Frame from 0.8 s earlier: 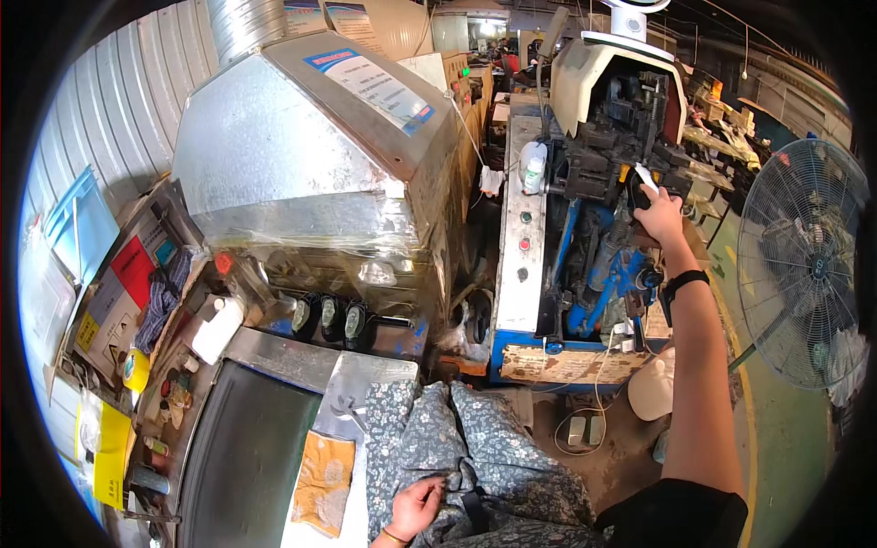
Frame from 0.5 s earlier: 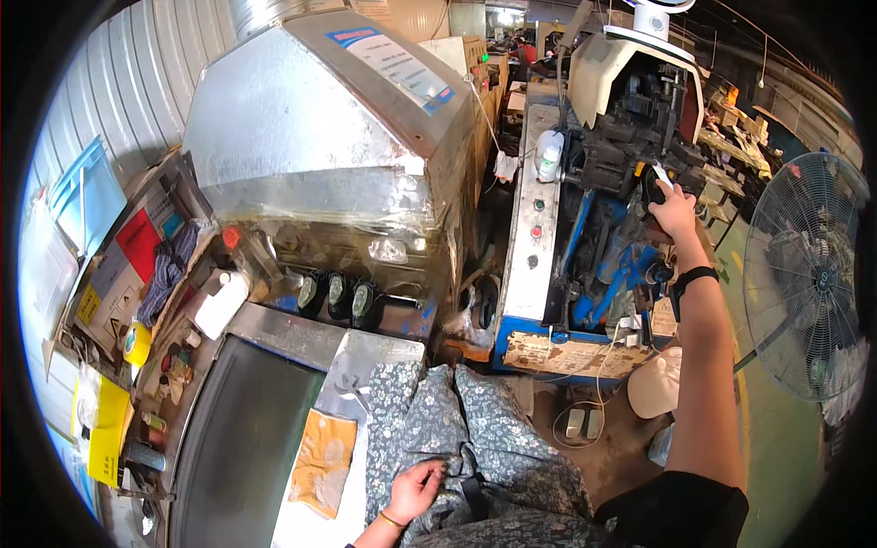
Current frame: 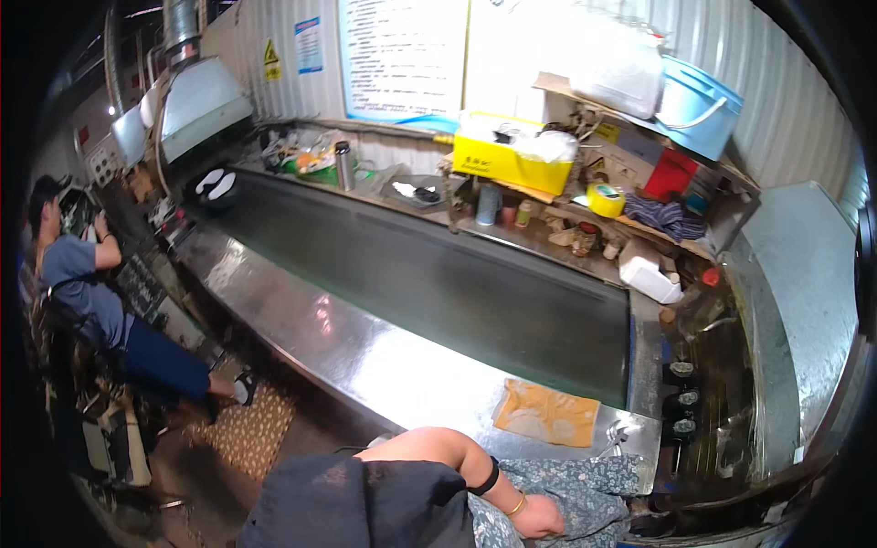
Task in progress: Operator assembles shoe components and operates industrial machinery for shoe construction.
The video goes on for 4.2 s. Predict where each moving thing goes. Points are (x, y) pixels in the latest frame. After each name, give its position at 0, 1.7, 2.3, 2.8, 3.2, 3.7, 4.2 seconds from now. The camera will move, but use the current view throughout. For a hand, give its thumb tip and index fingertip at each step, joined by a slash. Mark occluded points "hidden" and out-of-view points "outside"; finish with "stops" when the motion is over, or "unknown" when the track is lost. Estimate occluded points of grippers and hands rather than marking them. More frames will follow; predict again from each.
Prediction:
black patent shoe on a last: hidden hidden (575, 531) (676, 491) (683, 452) stops
black patent shoe on a last: hidden (364, 263) (364, 263) (364, 263) (364, 263) (401, 273) (556, 479)
left hand: (544, 534)/(552, 533) (563, 530)/(564, 532) (587, 523)/(591, 516) (525, 442)/(528, 441) (412, 337)/(420, 322) (393, 298)/(388, 270) (509, 432)/(531, 466)
right hand: (735, 538)/(762, 526) outside outside/(576, 534) (661, 501)/(672, 506) (629, 500)/(635, 492) outside (633, 494)/(657, 463)

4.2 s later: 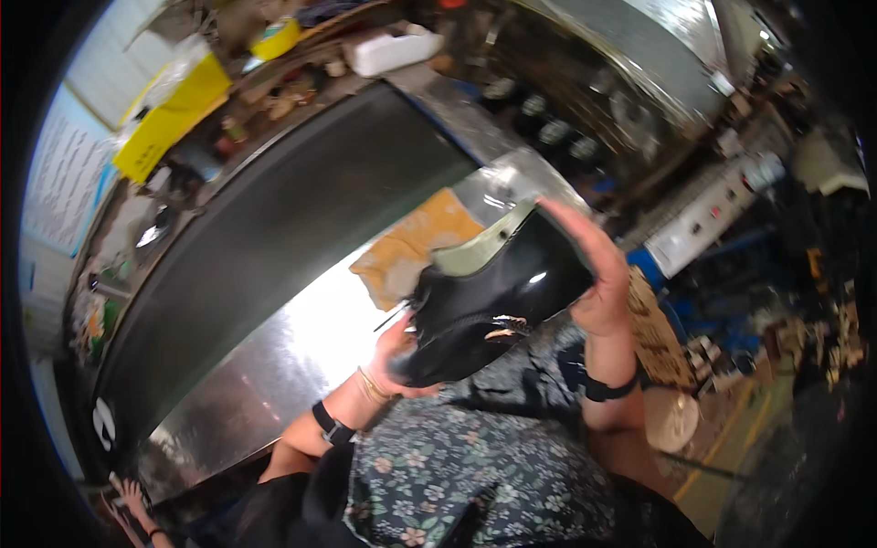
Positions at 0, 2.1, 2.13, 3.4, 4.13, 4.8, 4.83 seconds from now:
black patent shoe on a last: (491, 299) (535, 334) (535, 334) (799, 320) (798, 314) (790, 304) (792, 302)
left hand: (395, 321)/(452, 321) (523, 310)/(516, 294) (525, 290)/(521, 289) (521, 364)/(530, 335) (535, 360)/(543, 342) (534, 357)/(543, 347) (529, 354)/(537, 345)
right hand: (581, 273)/(569, 206) (539, 336)/(555, 313) (548, 324)/(555, 309) (795, 312)/(806, 303) (795, 314)/(804, 299) (779, 307)/(799, 294) (781, 306)/(800, 293)

